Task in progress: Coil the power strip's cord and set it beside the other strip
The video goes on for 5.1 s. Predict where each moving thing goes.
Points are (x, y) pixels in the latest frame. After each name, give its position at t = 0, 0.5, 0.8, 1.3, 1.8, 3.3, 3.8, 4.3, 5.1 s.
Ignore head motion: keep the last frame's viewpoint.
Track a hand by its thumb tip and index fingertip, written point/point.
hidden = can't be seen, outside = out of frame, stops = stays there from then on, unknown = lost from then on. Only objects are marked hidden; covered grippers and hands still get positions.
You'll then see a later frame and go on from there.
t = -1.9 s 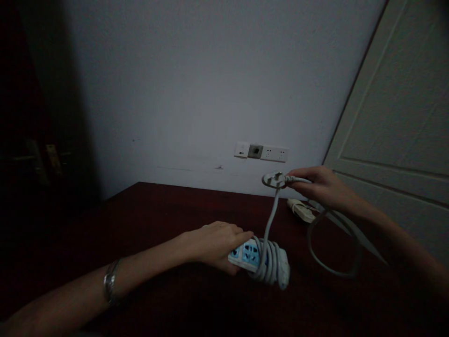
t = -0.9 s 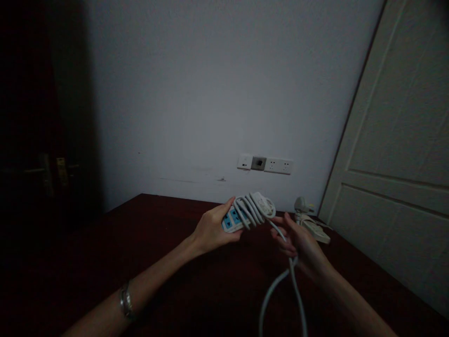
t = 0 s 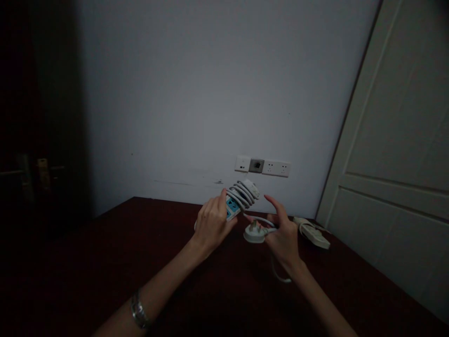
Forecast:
white power strip with blue sockets: (233, 205) (234, 206) (226, 200) (236, 213) (238, 221) (230, 205) (196, 202) (223, 230) (281, 308)
left hand: (235, 216)/(227, 190) (234, 213)/(226, 190) (232, 210)/(228, 197) (239, 225)/(238, 211) (240, 234)/(242, 220) (237, 220)/(231, 191) (201, 204)/(200, 196) (222, 240)/(226, 217) (263, 336)/(279, 270)
right hand: (255, 218)/(265, 197) (252, 215)/(259, 202) (248, 234)/(242, 228) (250, 252)/(247, 263) (261, 250)/(255, 260) (268, 224)/(260, 234) (303, 292)/(300, 318) (396, 221)/(404, 268) (294, 144)/(290, 152)

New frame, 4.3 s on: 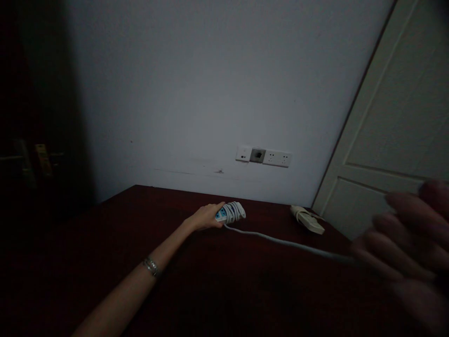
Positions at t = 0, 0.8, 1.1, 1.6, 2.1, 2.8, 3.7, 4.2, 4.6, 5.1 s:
white power strip with blue sockets: (224, 214) (277, 281) (281, 284) (227, 193) (225, 205) (226, 197) (236, 225) (254, 248) (266, 259) (262, 243)
left hand: (222, 225)/(226, 203) (261, 304)/(277, 250) (261, 305)/(294, 243) (228, 208)/(226, 182) (226, 217)/(224, 197) (225, 210)/(223, 190) (238, 243)/(245, 223) (242, 267)/(254, 229) (247, 278)/(267, 233) (244, 264)/(269, 212)
right hand: (397, 203)/(397, 246) (298, 132)/(293, 140) (272, 165)/(270, 178) (265, 218)/(265, 233) (267, 185)/(259, 189) (238, 221)/(237, 225) (254, 229)/(258, 233) (248, 205)/(257, 213) (247, 175)/(256, 189) unknown

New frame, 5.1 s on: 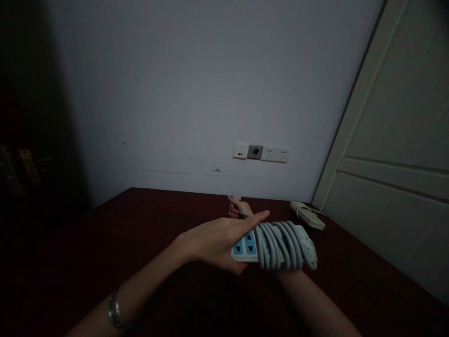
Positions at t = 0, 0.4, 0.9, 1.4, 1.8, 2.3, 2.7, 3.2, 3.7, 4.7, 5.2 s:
white power strip with blue sockets: (261, 245) (244, 213) (213, 189) (221, 204) (223, 201) (222, 210) (223, 194) (223, 183) (226, 181) (235, 192) (232, 207)
left hand: (243, 269)/(267, 212) (235, 235)/(239, 184) (216, 192)/(205, 180) (223, 220)/(220, 195) (225, 221)/(221, 197) (230, 213)/(234, 203) (229, 207)/(223, 185) (217, 204)/(220, 173) (218, 205)/(221, 173) (235, 216)/(231, 185) (241, 216)/(229, 197)

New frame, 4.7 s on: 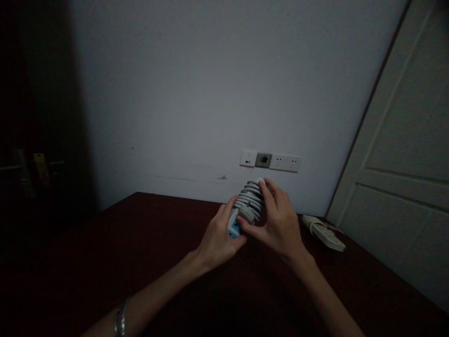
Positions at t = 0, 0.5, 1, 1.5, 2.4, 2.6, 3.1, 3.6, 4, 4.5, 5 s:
white power strip with blue sockets: (243, 209) (239, 224) (222, 211) (234, 213) (296, 225) (297, 225) (297, 226) (296, 228) (301, 234) stops
left hand: (242, 233)/(238, 197) (249, 233)/(235, 210) (221, 211)/(211, 205) (224, 215)/(224, 210) (220, 227)/(222, 228) (222, 227)/(222, 229) (222, 230)/(223, 232) (221, 237)/(224, 235) (219, 242)/(223, 241) (216, 241)/(221, 240) (215, 242)/(220, 240)
right hand: (241, 216)/(259, 181) (240, 214)/(254, 185) (214, 246)/(216, 218) (230, 232)/(236, 220) (294, 230)/(303, 229) (294, 229)/(303, 230) (294, 234)/(306, 236) (292, 230)/(299, 231) (238, 245)/(242, 246) (227, 257)/(229, 259) (228, 258)/(230, 261)

